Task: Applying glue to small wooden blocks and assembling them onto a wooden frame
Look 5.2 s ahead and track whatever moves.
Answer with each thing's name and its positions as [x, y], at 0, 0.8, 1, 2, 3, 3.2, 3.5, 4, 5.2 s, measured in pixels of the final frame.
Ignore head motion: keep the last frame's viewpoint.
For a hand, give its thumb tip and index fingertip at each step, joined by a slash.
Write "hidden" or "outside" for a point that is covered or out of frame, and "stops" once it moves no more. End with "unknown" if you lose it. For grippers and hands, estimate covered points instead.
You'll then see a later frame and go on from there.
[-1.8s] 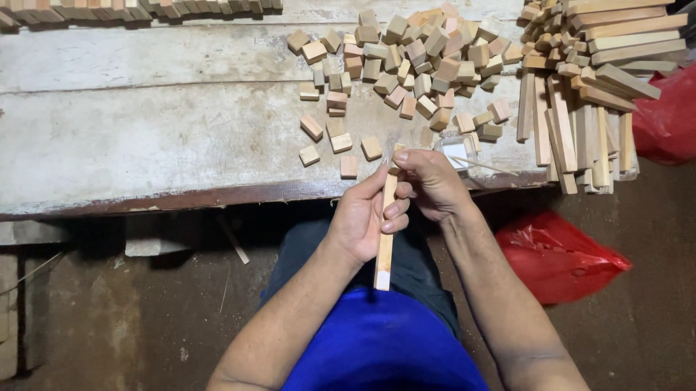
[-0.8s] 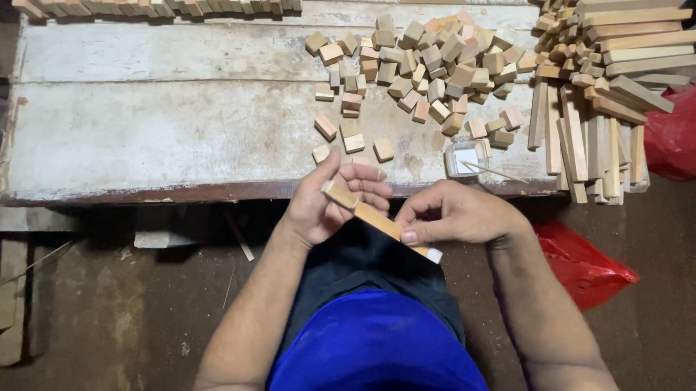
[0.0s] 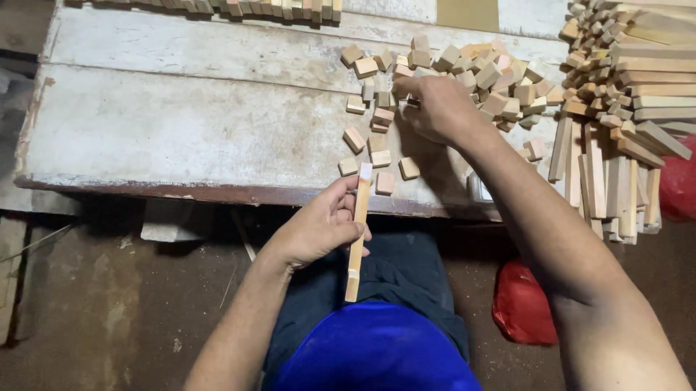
light wooden stick: [358, 234] [360, 200] [361, 201] [354, 191] [384, 222] [384, 223] [385, 225] [388, 230] [397, 249]
small tan wooden block: [352, 288] [359, 254] [362, 255] [349, 241] [366, 276] [367, 278] [367, 281] [369, 285] [382, 310]
small pale wooden block: hidden hidden hidden [401, 49] [413, 183] [418, 186] [420, 188] [423, 189] [430, 197]
left hand: [366, 232]/[372, 186] [368, 159]/[368, 153] [369, 160]/[370, 158] [364, 148]/[368, 141] [426, 199]/[416, 176] [429, 198]/[420, 183] [430, 198]/[423, 187] [429, 202]/[425, 193] [421, 194]/[431, 208]
right hand: [406, 113]/[397, 94] [424, 69]/[434, 70] [437, 86]/[438, 91] [393, 63]/[411, 54] [423, 180]/[430, 184] [428, 180]/[424, 167] [429, 182]/[424, 170] [433, 183]/[418, 174] [439, 192]/[421, 193]

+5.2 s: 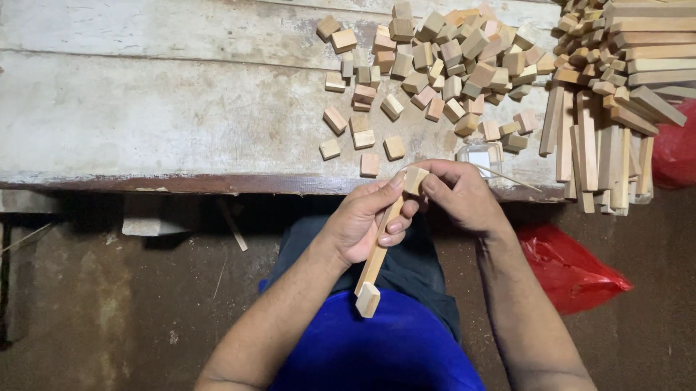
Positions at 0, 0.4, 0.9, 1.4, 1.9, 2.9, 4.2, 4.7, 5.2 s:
light wooden stick: [382, 237] [385, 235] [383, 234] [392, 212] [375, 164] outside outside stops
small tan wooden block: [368, 300] [373, 300] [369, 298] [385, 271] [405, 216] outside outside stops
small pale wooden block: [414, 180] [416, 178] [415, 177] [408, 144] [357, 93] outside hidden hidden hidden
left hand: [405, 178]/[416, 192] [404, 177]/[414, 190] [403, 177]/[412, 189] [396, 181]/[417, 177] [363, 133]/[375, 120] [302, 5]/[298, 5] [310, 67]/[340, 70] [316, 100]/[311, 80] [338, 104]/[335, 85]
right hand: [424, 175]/[406, 177] [419, 178]/[402, 174] [418, 180]/[403, 174] [433, 134]/[416, 137] [382, 175]/[387, 167] outside [362, 77]/[354, 88] [377, 79]/[377, 66] [385, 90]/[395, 86]

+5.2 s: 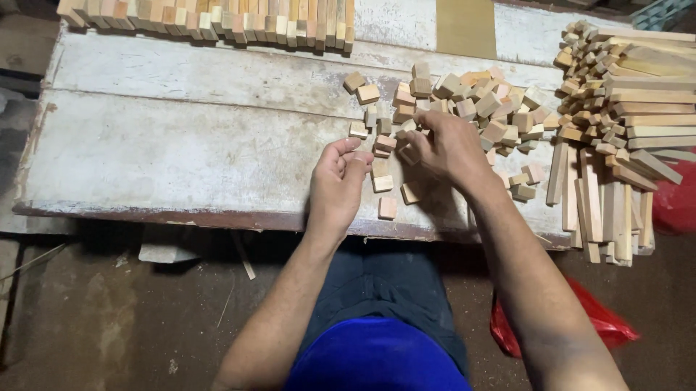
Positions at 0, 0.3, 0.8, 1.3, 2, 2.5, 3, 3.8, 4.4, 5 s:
orange-brown wooden stick: [635, 178] [635, 178] [635, 178] [635, 178] [643, 178] [640, 185] [463, 222] [432, 238] [441, 246] [441, 252]
thin glue applicator stick: [523, 229] [523, 229] [523, 229] [523, 229] [523, 229] [523, 229] [523, 227] [503, 215] [494, 228] [490, 223]
left hand: [362, 157]/[359, 139] [399, 164]/[394, 146] [519, 185]/[517, 168] [546, 192]/[541, 181] [544, 203]/[544, 191] [547, 203]/[547, 189] [490, 208]/[487, 200] [447, 216]/[450, 210] [455, 226]/[460, 217] [456, 230]/[464, 222]
right hand: [402, 143]/[411, 140] [420, 142]/[423, 124] [618, 162]/[620, 162] [663, 128]/[666, 154] [634, 176]/[613, 187] [623, 185]/[604, 193] [534, 236]/[538, 236] [520, 222]/[517, 222] [516, 242]/[511, 241] [512, 235]/[508, 234]

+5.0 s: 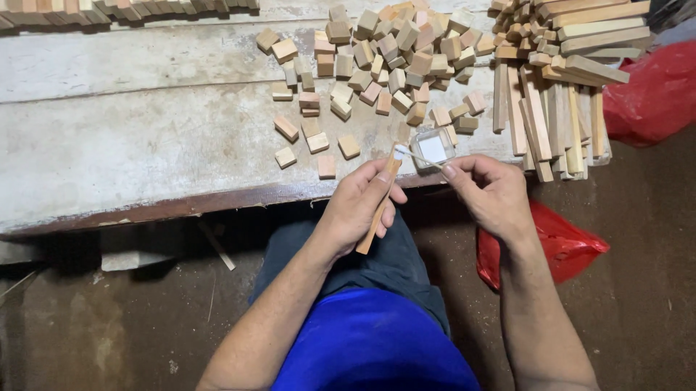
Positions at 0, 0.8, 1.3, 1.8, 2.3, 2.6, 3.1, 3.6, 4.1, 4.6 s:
orange-brown wooden stick: [381, 200] [358, 164] [356, 163] [337, 166] [293, 173] [275, 179] [287, 170] [323, 170] [335, 171] [343, 172]
thin glue applicator stick: [428, 162] [399, 218] [396, 219] [448, 153] [449, 160] stops
small cream wooden block: [318, 142] [318, 142] [318, 142] [318, 142] [318, 142] [318, 142] [338, 148] [349, 168] [360, 166] [367, 166]
left hand: [387, 173]/[399, 164] [352, 135]/[367, 131] [349, 133]/[364, 131] [328, 137]/[347, 130] [279, 148]/[293, 139] [263, 156]/[274, 148] [291, 162]/[293, 140] [350, 188]/[330, 148] [355, 191]/[341, 155] [359, 191]/[344, 158]
right hand: [448, 168]/[446, 168] [413, 223]/[414, 212] [411, 224]/[411, 211] [469, 163]/[471, 158] [356, 144]/[353, 131] [336, 150]/[332, 132] [349, 156]/[354, 131] [365, 173]/[360, 148] [351, 174]/[359, 185] [353, 170]/[365, 188]

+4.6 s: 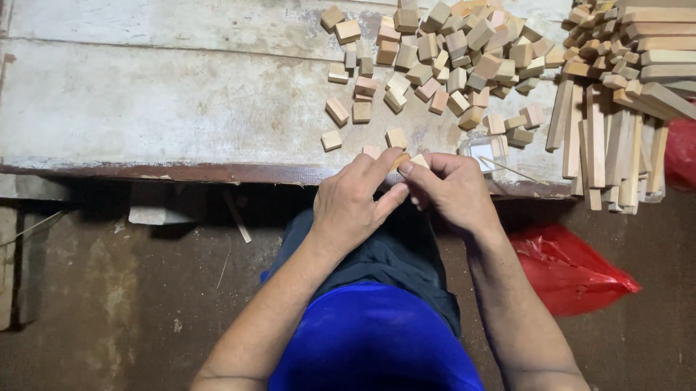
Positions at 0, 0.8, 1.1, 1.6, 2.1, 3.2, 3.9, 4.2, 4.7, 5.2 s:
orange-brown wooden stick: [396, 165] [389, 195] [389, 223] [392, 228] [392, 230] [398, 223] [397, 223] [396, 222] [377, 195] [387, 239]
small cream wooden block: [418, 163] [420, 171] [424, 174] [426, 179] [425, 180] [421, 167] [416, 165] [415, 164] [371, 136] [351, 236]
left hand: [408, 187]/[399, 151] [422, 184]/[418, 170] [411, 173]/[419, 188] [417, 178]/[424, 192] [417, 179]/[425, 191] [406, 170]/[423, 182] [405, 165]/[420, 177] [404, 164]/[418, 176] [361, 146]/[382, 145] [369, 188]/[391, 226]
right hand: [403, 165]/[410, 186] [420, 171]/[410, 164] [422, 172]/[411, 173] [429, 182]/[415, 175] [429, 182]/[413, 176] [436, 158]/[416, 164] [415, 157]/[412, 172] [414, 158]/[408, 170] [401, 189]/[406, 210] [404, 256]/[408, 251]

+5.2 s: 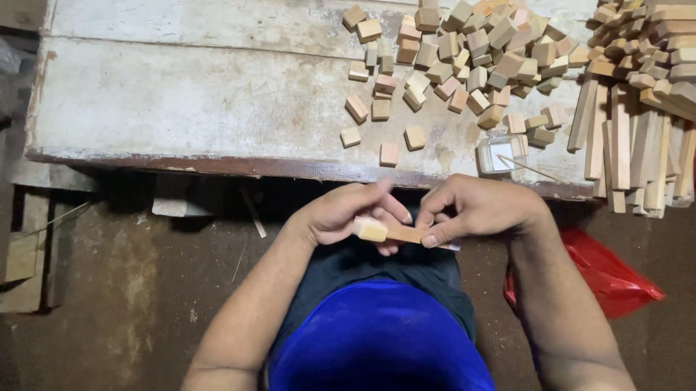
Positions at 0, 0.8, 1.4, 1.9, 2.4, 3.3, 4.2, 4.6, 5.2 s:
orange-brown wooden stick: [406, 234] [358, 189] [351, 184] [357, 190] [372, 190] [375, 198] [377, 202] [378, 203] [380, 215]
small cream wooden block: [370, 229] [354, 241] [352, 234] [355, 239] [372, 241] [364, 250] [364, 253] [363, 254] [369, 266]
small pale wooden block: [418, 83] [418, 83] [416, 81] [404, 132] [399, 158] [396, 159] [402, 164] [406, 165] [410, 169]
left hand: [389, 182]/[409, 221] [366, 171]/[363, 159] [358, 161]/[353, 147] [367, 161]/[367, 148] [382, 159]/[381, 147] [403, 176]/[393, 147] [406, 184]/[399, 152] [411, 186]/[404, 157] [397, 172]/[407, 179]
right hand: [423, 250]/[426, 246] [410, 107]/[424, 104] [416, 82]/[424, 85] [409, 130]/[406, 117] [397, 165]/[398, 160] [402, 157]/[409, 167] [404, 164]/[412, 177] [405, 170]/[405, 153] [410, 175]/[406, 161]

